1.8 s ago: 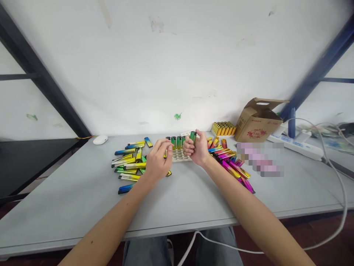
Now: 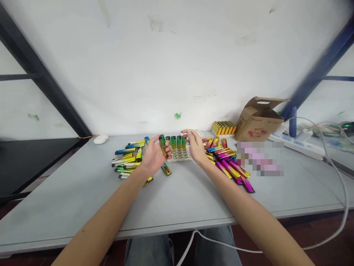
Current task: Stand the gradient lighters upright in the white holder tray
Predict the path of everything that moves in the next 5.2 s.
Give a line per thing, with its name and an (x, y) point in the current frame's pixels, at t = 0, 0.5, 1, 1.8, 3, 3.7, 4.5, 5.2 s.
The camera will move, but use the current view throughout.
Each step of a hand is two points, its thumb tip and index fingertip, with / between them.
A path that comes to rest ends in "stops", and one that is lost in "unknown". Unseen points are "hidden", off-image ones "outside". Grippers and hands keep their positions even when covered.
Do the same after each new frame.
green-gold gradient lighter: (163, 145) (163, 147) (165, 148) (167, 147) (189, 138) (188, 141) stops
left hand: (160, 135)/(165, 146) (162, 141)/(165, 146) (163, 141)/(167, 148) (164, 137)/(171, 146) (157, 145)/(160, 140) (146, 144)/(152, 136) (148, 147)/(151, 145) (145, 141)/(148, 141)
right hand: (188, 131)/(181, 133) (189, 131)/(181, 133) (189, 131)/(181, 133) (187, 131)/(180, 135) (192, 132)/(191, 133) (189, 136)/(186, 137) (192, 138)/(191, 129) (157, 182)/(148, 174)

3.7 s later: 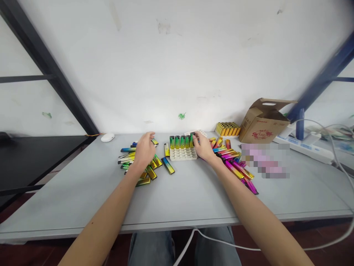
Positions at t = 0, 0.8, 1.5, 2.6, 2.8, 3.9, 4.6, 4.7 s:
green-gold gradient lighter: (153, 164) (153, 164) hidden (160, 171) (160, 171) (159, 140) (167, 146) (168, 146)
left hand: (151, 143)/(157, 135) (152, 146)/(155, 144) (150, 140)/(152, 140) (153, 139)/(154, 141) (153, 139)/(154, 140) (163, 133)/(165, 139) (167, 139)/(169, 147) (168, 140)/(170, 147)
right hand: (193, 136)/(190, 137) (196, 138)/(195, 129) (161, 179)/(152, 172) (158, 175)/(161, 169) (161, 176)/(164, 173) (189, 140)/(186, 142) (192, 138)/(189, 133) (192, 138)/(189, 133)

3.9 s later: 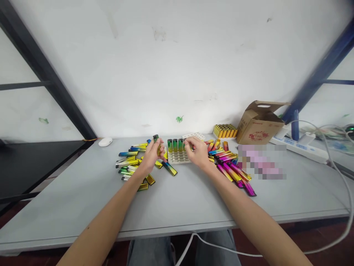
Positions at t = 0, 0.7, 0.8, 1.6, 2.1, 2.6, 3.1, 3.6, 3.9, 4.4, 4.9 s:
green-gold gradient lighter: (157, 144) (165, 150) (166, 150) (167, 151) (171, 148) (176, 142) (172, 150) (171, 149) (170, 149) (170, 149) hidden
green-gold gradient lighter: (158, 164) (158, 164) (158, 164) (158, 164) (158, 164) (158, 164) (158, 164) (158, 164) (158, 164) (156, 167) (172, 142)
left hand: (161, 137)/(163, 143) (166, 142)/(167, 151) (166, 143)/(168, 151) (167, 142)/(169, 152) (175, 146)/(176, 147) (168, 143)/(165, 144) (153, 142)/(153, 140) (159, 147)/(160, 144) (154, 145)/(157, 142) (153, 143)/(155, 141) (155, 139)/(155, 138)
right hand: (187, 143)/(184, 145) (190, 141)/(187, 136) (190, 141)/(187, 137) (189, 140)/(186, 138) (183, 143)/(178, 144) (181, 140)/(179, 141) (175, 148)/(172, 147) (175, 151)/(170, 143) (170, 156)/(165, 150) (158, 173)/(155, 170) (180, 143)/(177, 141)

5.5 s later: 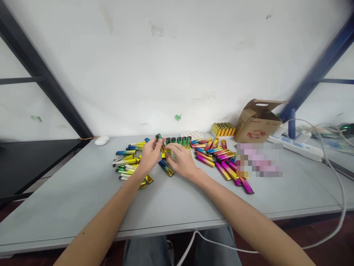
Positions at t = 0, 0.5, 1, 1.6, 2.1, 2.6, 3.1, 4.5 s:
green-gold gradient lighter: (160, 143) (163, 146) (169, 154) (170, 154) (170, 154) (170, 153) (172, 152) (173, 148)
right hand: (170, 155)/(164, 150) (177, 148)/(172, 144) (175, 145)/(173, 145) (177, 143)/(173, 144) (179, 140)/(173, 145) (176, 142)/(173, 149) (176, 140)/(175, 144) (179, 148)/(174, 141)

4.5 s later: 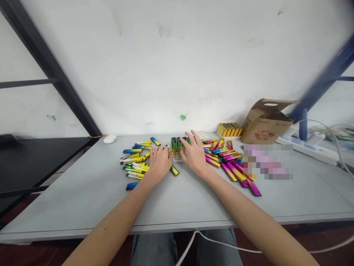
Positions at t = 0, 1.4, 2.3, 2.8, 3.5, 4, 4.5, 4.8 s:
blue-gold gradient lighter: (174, 170) (163, 164) stops
left hand: (169, 152)/(169, 152) (134, 136)/(140, 136) (149, 132)/(156, 134) (174, 151)/(169, 142) (178, 161)/(172, 153) (170, 148)/(165, 148) (167, 150)/(157, 143) (159, 142)/(160, 137)
right hand: (184, 148)/(179, 140) (164, 181)/(155, 168) (164, 177)/(159, 169) (207, 136)/(202, 135) (200, 147)/(194, 149) (200, 144)/(196, 140) (198, 143)/(193, 133) (185, 149)/(179, 139)

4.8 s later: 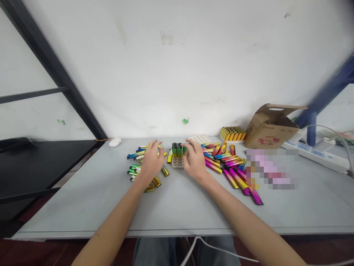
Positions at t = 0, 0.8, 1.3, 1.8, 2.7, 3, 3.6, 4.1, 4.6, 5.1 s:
green-gold gradient lighter: hidden (138, 170) (139, 171) (123, 175) (183, 152) (195, 151) (179, 157) (173, 156) stops
left hand: (161, 148)/(162, 143) (130, 180)/(132, 174) (130, 179)/(134, 172) (114, 177)/(118, 167) (173, 150)/(174, 144) (171, 153)/(176, 151) (183, 163)/(185, 157) (175, 149)/(177, 157) stops
right hand: (187, 155)/(181, 146) (202, 144)/(198, 138) (203, 145)/(200, 139) (203, 145)/(200, 140) (180, 155)/(182, 156) (190, 149)/(189, 148) (178, 158)/(176, 154) (196, 142)/(188, 145) (196, 143)/(188, 145) (192, 145)/(186, 148)

